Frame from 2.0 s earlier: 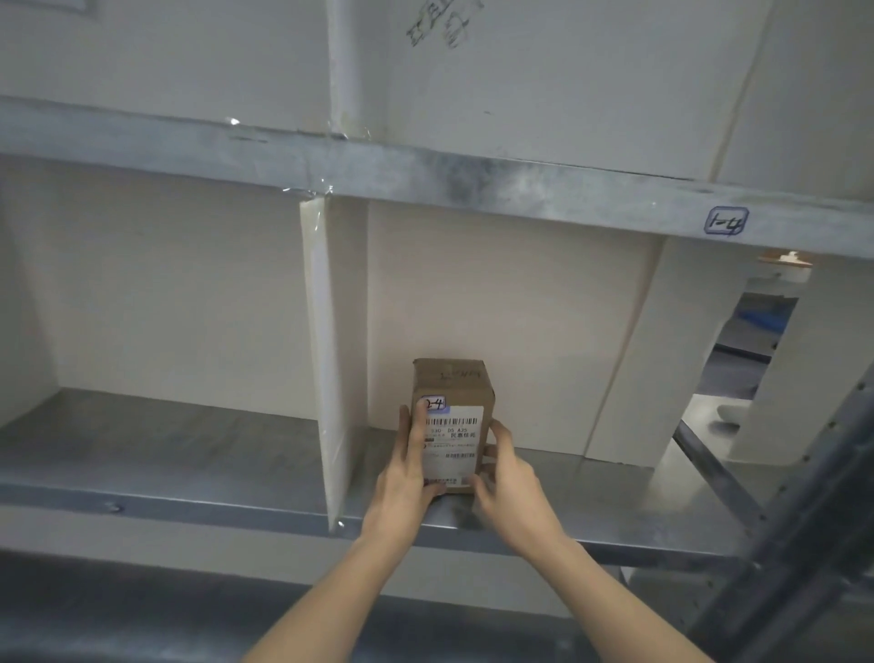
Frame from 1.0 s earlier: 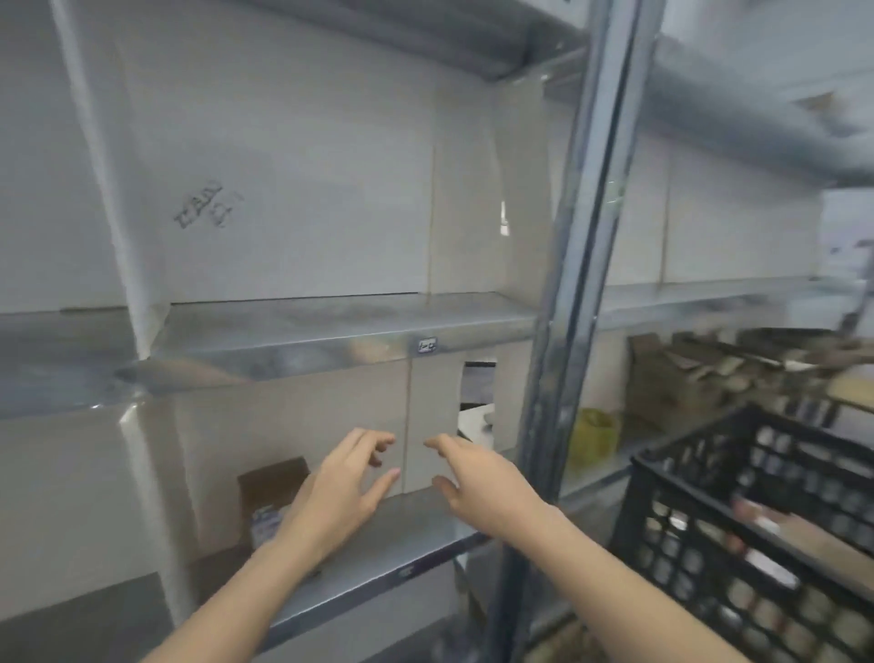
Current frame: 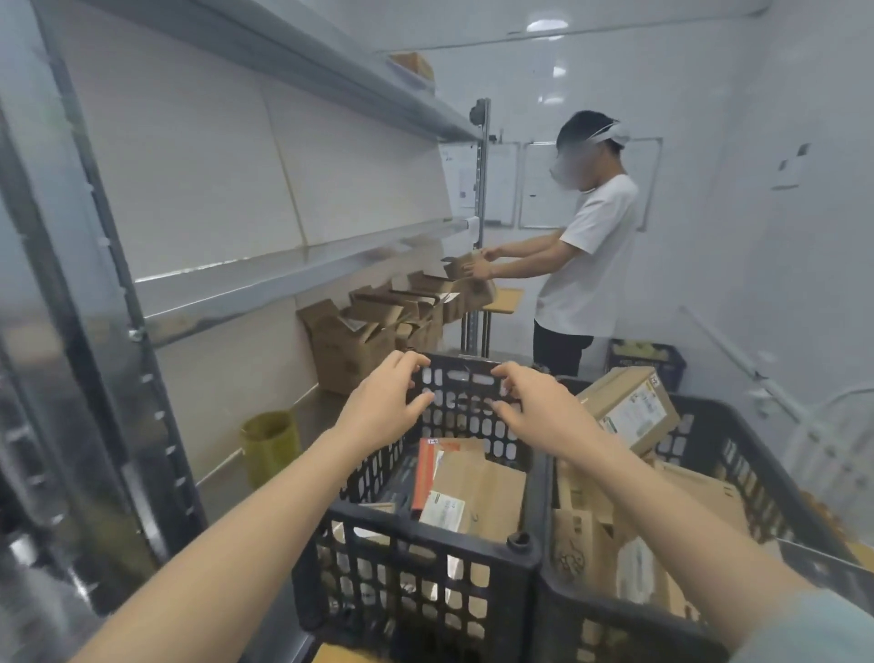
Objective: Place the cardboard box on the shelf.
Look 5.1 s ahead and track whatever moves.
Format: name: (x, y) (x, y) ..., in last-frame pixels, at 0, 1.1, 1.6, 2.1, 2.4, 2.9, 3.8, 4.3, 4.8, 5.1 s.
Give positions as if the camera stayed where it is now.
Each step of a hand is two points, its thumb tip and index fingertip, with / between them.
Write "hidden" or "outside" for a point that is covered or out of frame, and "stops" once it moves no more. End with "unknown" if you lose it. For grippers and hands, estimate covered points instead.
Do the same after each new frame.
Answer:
large taped brown box marked 2-3: (474, 509) (474, 509) (458, 493) (444, 456) (444, 431) (438, 411) (430, 403) (438, 414) (435, 411) (433, 407)
left hand: (435, 390)/(430, 358) (465, 422)/(465, 386) (457, 465)/(453, 447) (439, 424)/(438, 418) (426, 405)/(422, 402) (434, 401)/(434, 390) (427, 400)/(400, 378) (441, 444)/(430, 417) (456, 445)/(485, 390) (461, 444)/(492, 396)
right hand: (491, 399)/(489, 366) (492, 428)/(509, 381) (485, 488)/(500, 467) (466, 451)/(487, 406) (462, 453)/(489, 400) (457, 426)/(496, 393) (473, 424)/(500, 409) (466, 457)/(503, 400) (466, 444)/(498, 410) (462, 440)/(487, 393)

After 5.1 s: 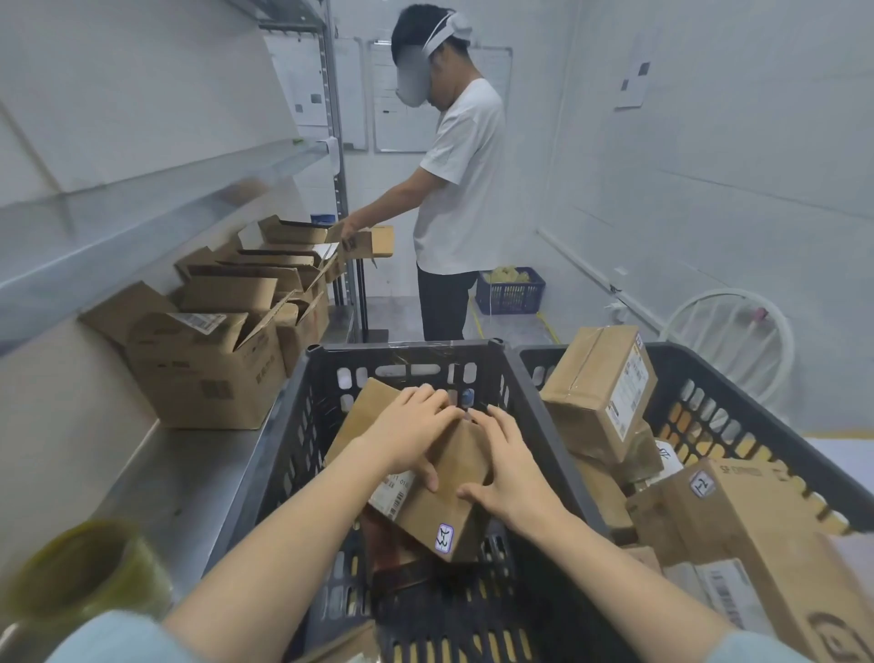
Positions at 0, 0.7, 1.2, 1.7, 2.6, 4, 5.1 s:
large taped brown box marked 2-3: (417, 472) (395, 457) (412, 425) (417, 441) (427, 458) hidden hidden
left hand: (438, 485)/(462, 403) (435, 451)/(453, 404) (429, 393)/(420, 341) (388, 385)/(365, 370) (419, 530)/(373, 391) unknown
right hand: (452, 490)/(466, 408) (468, 479)/(470, 428) (457, 454)/(479, 391) (443, 462)/(466, 387) (431, 502)/(466, 395) outside/(684, 375) unknown

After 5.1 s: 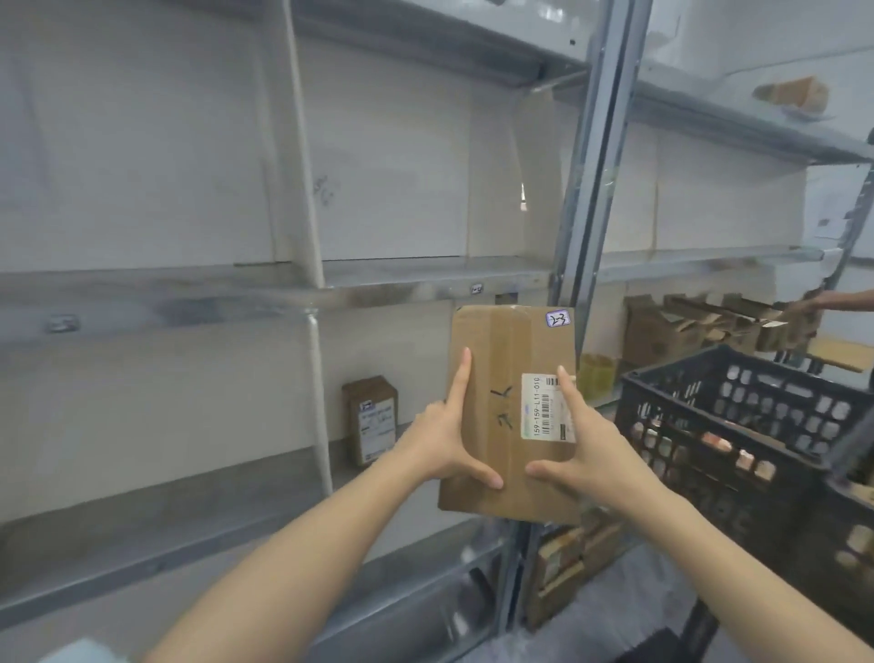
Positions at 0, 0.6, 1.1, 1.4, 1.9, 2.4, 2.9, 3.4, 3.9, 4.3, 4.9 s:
large taped brown box marked 2-3: (511, 413) (132, 556) outside outside outside (25, 448) (28, 466) (8, 467) (8, 467) hidden hidden
left hand: (510, 488)/(464, 348) (210, 621)/(132, 424) outside outside (40, 532)/outside (53, 526)/(3, 443) (44, 545)/(9, 478) (39, 513)/outside (57, 447)/(56, 437) (357, 367)/(355, 353) (699, 366)/(681, 344)
right hand: (519, 471)/(560, 361) (234, 583)/(286, 417) outside outside (112, 496)/(110, 395) (116, 493)/(105, 416) (117, 510)/(98, 446) (97, 496)/(104, 434) (76, 437)/(77, 379) (375, 384)/(384, 342) (740, 393)/(754, 348)

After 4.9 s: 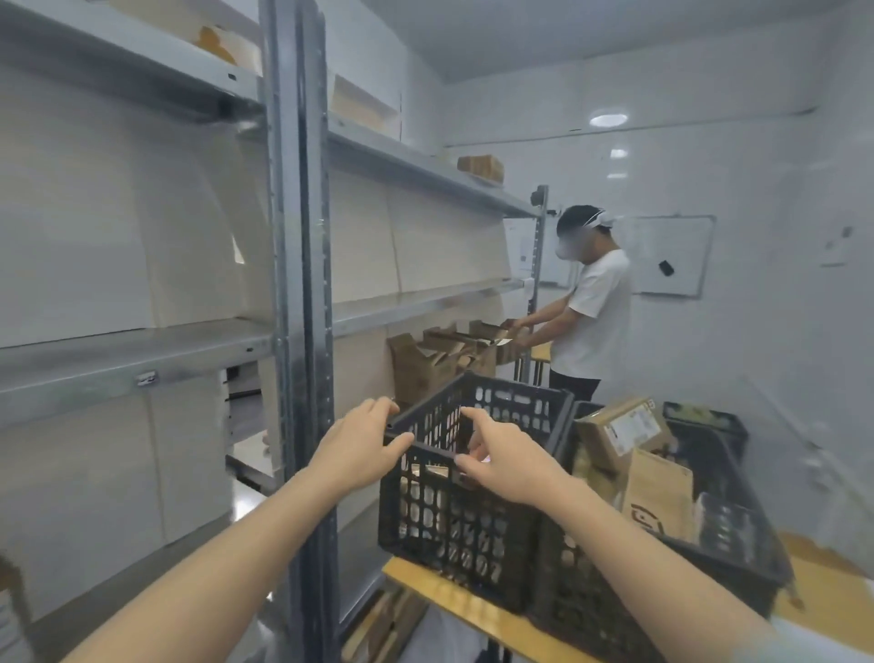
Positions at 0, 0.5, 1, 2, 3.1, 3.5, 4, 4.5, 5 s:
red-printed cardboard box marked 1-4: hidden (494, 465) (494, 465) (494, 465) (500, 454) (502, 433) (497, 426) (495, 424) (491, 407)
left hand: (415, 430)/(400, 406) (469, 378)/(462, 362) (491, 383)/(486, 357) (498, 388)/(496, 375) (491, 453)/(495, 431) (495, 445)/(500, 413) (491, 445)/(495, 405) (487, 447)/(491, 403) (484, 432)/(489, 385)
right hand: (452, 451)/(459, 398) (493, 391)/(501, 362) (504, 385)/(511, 358) (522, 392)/(531, 377) (507, 460)/(519, 443) (507, 445)/(524, 419) (501, 444)/(520, 412) (501, 446)/(518, 409) (510, 401)/(532, 387)

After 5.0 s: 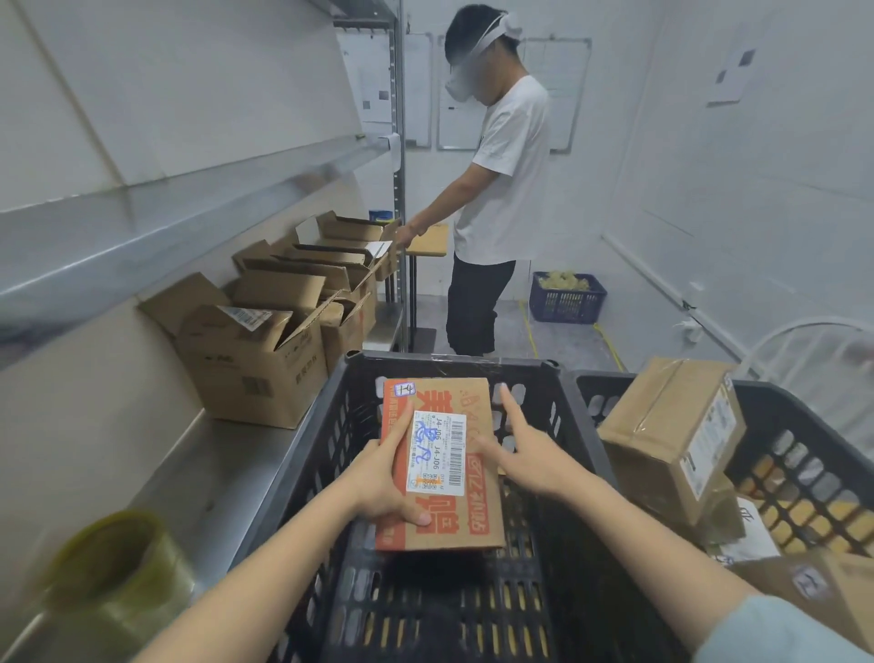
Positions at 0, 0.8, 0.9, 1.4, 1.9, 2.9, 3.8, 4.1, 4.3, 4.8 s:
red-printed cardboard box marked 1-4: (438, 463) (478, 328) (470, 336) (498, 576) hidden hidden hidden hidden hidden hidden
left hand: (433, 521)/(412, 396) (470, 421)/(420, 203) (459, 433)/(406, 198) outside/(372, 296) unknown
right hand: (473, 435)/(502, 379) (578, 291)/(560, 263) (587, 287)/(572, 246) (651, 420)/(625, 316) outside/(814, 471) unknown

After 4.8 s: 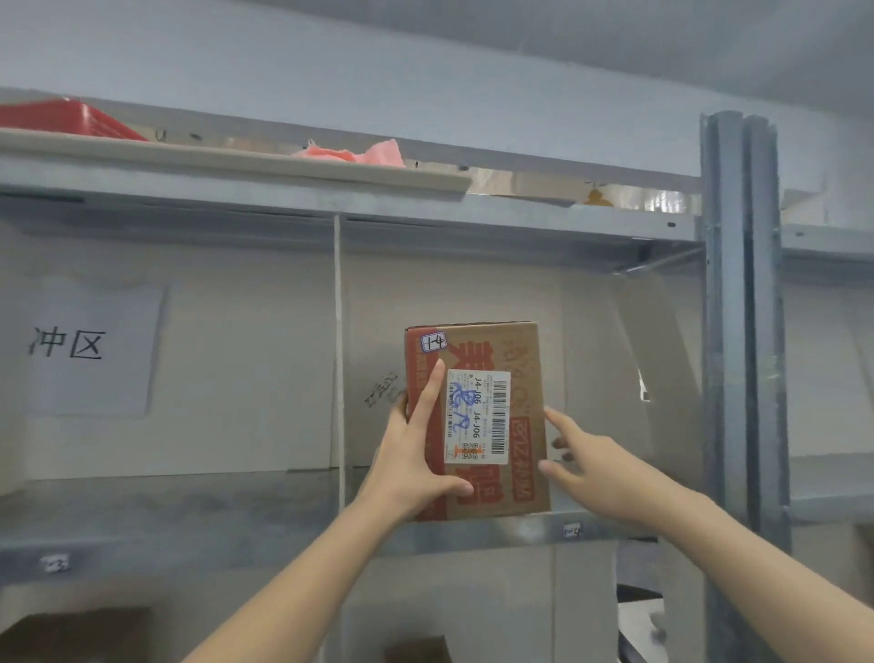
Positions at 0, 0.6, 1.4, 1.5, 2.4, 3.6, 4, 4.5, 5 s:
red-printed cardboard box marked 1-4: (477, 421) (445, 420) (444, 418) (446, 417) hidden hidden hidden hidden hidden
left hand: (478, 490)/(441, 356) (443, 476)/(421, 366) (441, 474)/(402, 368) (451, 457)/(403, 361) outside outside outside outside outside
right hand: (535, 459)/(539, 397) (484, 449)/(487, 411) (485, 448)/(488, 409) (490, 445)/(494, 408) outside outside outside outside outside

